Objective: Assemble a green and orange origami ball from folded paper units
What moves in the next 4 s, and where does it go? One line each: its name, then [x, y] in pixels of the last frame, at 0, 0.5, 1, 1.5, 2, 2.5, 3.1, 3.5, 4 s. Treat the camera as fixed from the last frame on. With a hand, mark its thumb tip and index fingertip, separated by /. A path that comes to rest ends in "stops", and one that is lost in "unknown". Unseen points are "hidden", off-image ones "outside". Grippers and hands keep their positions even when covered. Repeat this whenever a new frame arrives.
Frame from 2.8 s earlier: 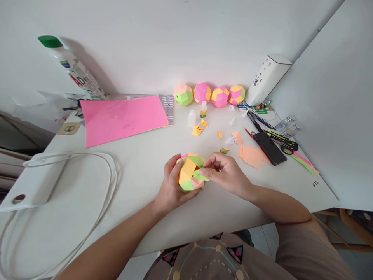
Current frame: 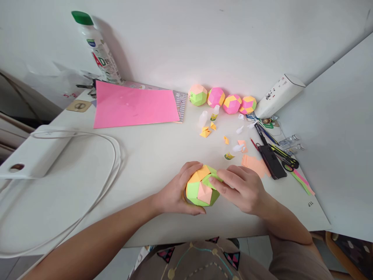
green and orange origami ball: [202, 187] [204, 194] [204, 194] [204, 194] [205, 196] [205, 196] [205, 191] [200, 177] [201, 176]
left hand: [205, 216]/[205, 165] [203, 221]/[210, 174] [204, 223]/[210, 173] [204, 222]/[210, 172] [203, 190]/[209, 174] [203, 196]/[209, 172] [202, 198]/[205, 166] [201, 185]/[198, 157] [204, 194]/[203, 164]
right hand: [219, 180]/[213, 182] [220, 180]/[212, 181] [217, 183]/[210, 183] [214, 183]/[210, 184] [213, 187]/[213, 192] [213, 189]/[208, 189] [229, 187]/[215, 186] [215, 176]/[215, 169] [215, 179]/[217, 179]

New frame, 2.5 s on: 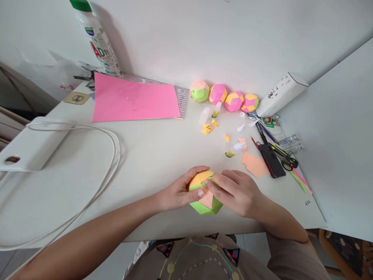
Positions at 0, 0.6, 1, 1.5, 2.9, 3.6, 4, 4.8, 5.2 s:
green and orange origami ball: [206, 193] [206, 188] [201, 174] [202, 173] [203, 176] [202, 179] [201, 182] stops
left hand: [204, 192]/[210, 170] [203, 195]/[206, 164] [202, 182]/[199, 154] [204, 191]/[204, 161] [204, 193]/[210, 169] [207, 196]/[209, 170] stops
right hand: [214, 186]/[210, 186] [231, 185]/[216, 183] [216, 173]/[216, 166] [216, 176]/[218, 176] [209, 183]/[211, 185] [211, 185]/[212, 184] [212, 186]/[217, 187] [216, 187]/[210, 187] [216, 188]/[210, 189]

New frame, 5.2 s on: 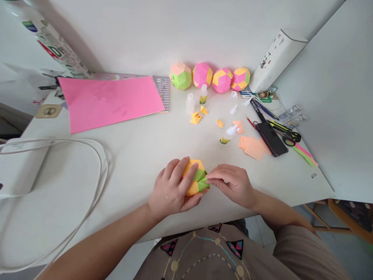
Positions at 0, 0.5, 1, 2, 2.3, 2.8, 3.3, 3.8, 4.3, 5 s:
left hand: [204, 191]/[200, 164] [205, 192]/[199, 166] [205, 195]/[200, 169] [204, 195]/[202, 169] [205, 197]/[203, 169] [205, 198]/[207, 171] [204, 196]/[207, 172] [204, 196]/[208, 170] [205, 199]/[206, 166] [205, 199]/[203, 164]
right hand: [210, 179]/[204, 181] [208, 180]/[210, 184] [205, 186]/[210, 184] [203, 183]/[210, 181] [203, 184]/[209, 180] [206, 183]/[210, 176] [204, 184]/[212, 177] [202, 185]/[207, 173] [198, 187]/[205, 173] [195, 186]/[202, 173]

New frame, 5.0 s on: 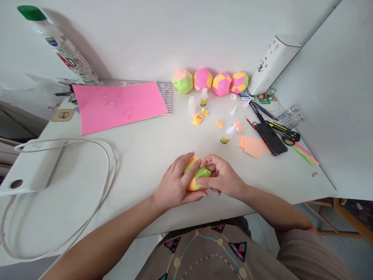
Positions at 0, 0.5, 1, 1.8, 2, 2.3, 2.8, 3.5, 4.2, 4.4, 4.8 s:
left hand: [206, 194]/[204, 160] [207, 198]/[204, 161] [202, 183]/[200, 156] [193, 178]/[202, 158] [194, 179]/[206, 162] [194, 181]/[207, 163] [200, 190]/[208, 165] [199, 192]/[210, 171] [200, 189]/[200, 185] stops
right hand: [196, 181]/[203, 169] [196, 182]/[202, 171] [205, 178]/[203, 163] [202, 185]/[200, 173] [201, 189]/[202, 175] [202, 184]/[212, 174] [202, 182]/[216, 174] [203, 185]/[219, 175] [205, 181]/[219, 172] stops

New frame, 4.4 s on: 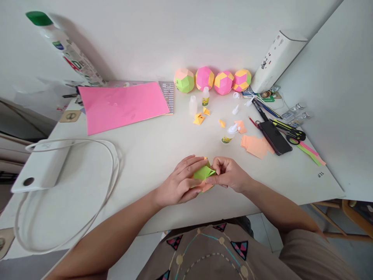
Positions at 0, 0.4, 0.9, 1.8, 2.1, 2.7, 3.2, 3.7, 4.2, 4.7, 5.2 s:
left hand: [201, 189]/[201, 186] [200, 189]/[200, 186] [201, 192]/[201, 187] [201, 201]/[206, 187] [197, 180]/[202, 161] [205, 193]/[203, 159] [204, 190]/[203, 157] [202, 186]/[200, 155] [203, 186]/[204, 163] [199, 182]/[208, 172] [202, 185]/[207, 176]
right hand: [206, 181]/[220, 172] [205, 180]/[220, 172] [207, 178]/[219, 171] [206, 181]/[219, 174] [207, 177]/[220, 173] [208, 176]/[220, 173] [207, 176]/[214, 173] [213, 174]/[213, 168] [212, 178]/[210, 177] [210, 180]/[209, 182] [210, 184]/[208, 182]

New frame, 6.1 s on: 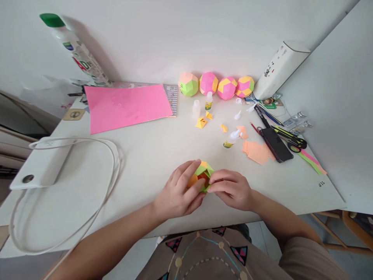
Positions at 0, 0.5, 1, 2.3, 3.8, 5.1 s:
green and orange origami ball: [200, 178] [199, 181] [197, 183] [199, 184] [202, 190] [203, 190]
glue bottle with yellow-green label and white nozzle: [231, 141] [231, 141] [231, 141] [222, 163] [219, 177] [218, 178]
left hand: [200, 190]/[204, 185] [200, 192]/[202, 192] [193, 179]/[191, 184] [194, 168]/[195, 179] [198, 186]/[199, 189] [198, 183]/[199, 188]
right hand: [214, 187]/[208, 195] [212, 185]/[206, 191] [239, 154]/[240, 149] [209, 167]/[217, 162] [199, 190]/[213, 178] [197, 192]/[213, 178]

